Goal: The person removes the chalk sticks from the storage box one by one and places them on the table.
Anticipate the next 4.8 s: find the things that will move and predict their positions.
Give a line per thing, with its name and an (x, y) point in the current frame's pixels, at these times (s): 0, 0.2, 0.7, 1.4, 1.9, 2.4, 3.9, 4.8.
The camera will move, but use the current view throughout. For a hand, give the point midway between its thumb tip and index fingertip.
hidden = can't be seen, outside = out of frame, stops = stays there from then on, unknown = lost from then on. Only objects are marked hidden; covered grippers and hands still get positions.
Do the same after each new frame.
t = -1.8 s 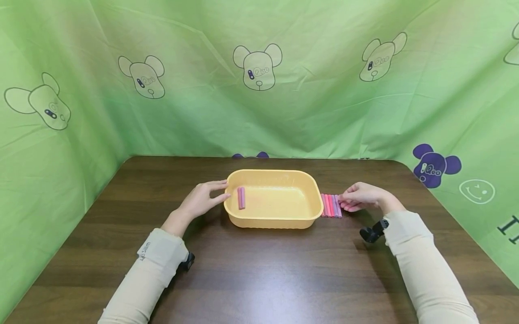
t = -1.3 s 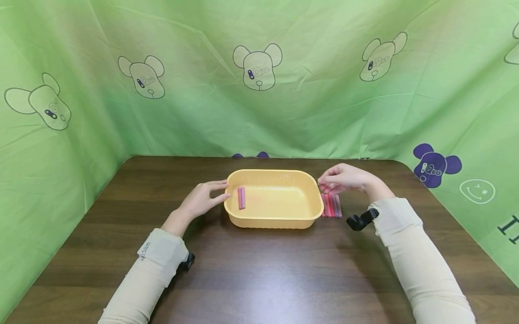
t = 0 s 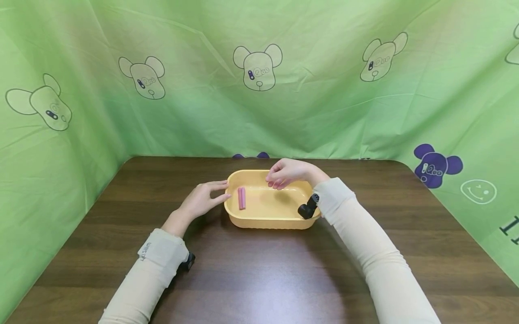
light purple chalk stick: (244, 198) (244, 198) (244, 198) (244, 198) (244, 198) (244, 199) (255, 189) (265, 184)
right hand: (282, 181) (277, 183) (269, 185) (261, 196) (260, 196) (258, 196) (269, 188) (280, 185)

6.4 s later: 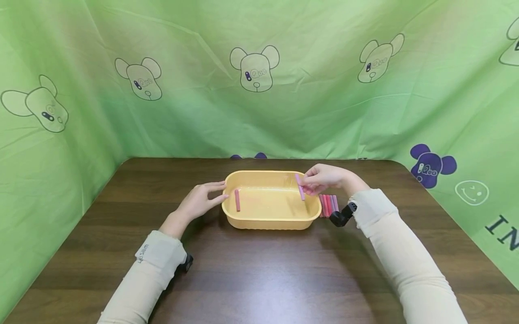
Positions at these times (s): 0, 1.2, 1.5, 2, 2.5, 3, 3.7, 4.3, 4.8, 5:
light purple chalk stick: (300, 187) (331, 196) (339, 199) (339, 206) stops
right hand: (315, 187) (345, 195) (353, 198) (354, 205) (350, 201) (330, 190) (298, 185) (280, 184) (270, 186) (266, 187)

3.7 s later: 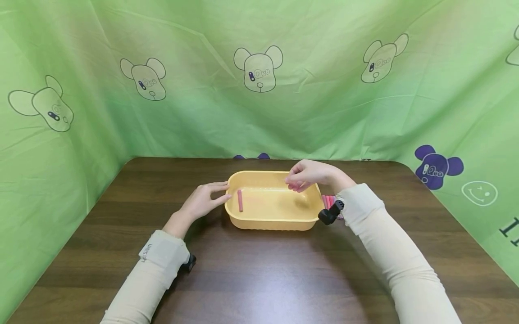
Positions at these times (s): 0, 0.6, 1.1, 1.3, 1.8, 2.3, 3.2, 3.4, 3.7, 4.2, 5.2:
dark pink chalk stick: (240, 201) (240, 201) (240, 201) (240, 201) (240, 201) (240, 201) (240, 201) (241, 201) (241, 201) (244, 198) (260, 189)
right hand: (302, 185) (284, 184) (273, 187) (269, 188) (262, 191) (259, 195) (252, 201) (252, 202) (253, 202) (257, 199) (274, 189)

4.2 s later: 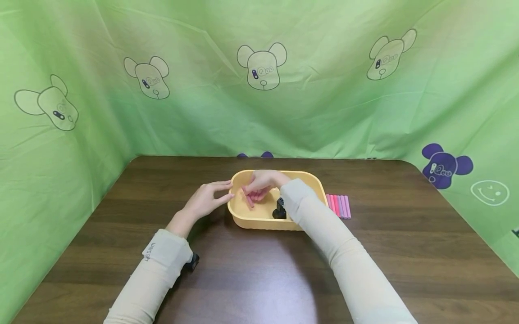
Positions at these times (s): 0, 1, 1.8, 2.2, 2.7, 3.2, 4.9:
dark pink chalk stick: (247, 197) (263, 188) (277, 189) (283, 188) (293, 188) (305, 189) (355, 199)
right hand: (260, 198) (277, 188) (291, 188) (297, 187) (307, 187) (321, 188) (369, 198)

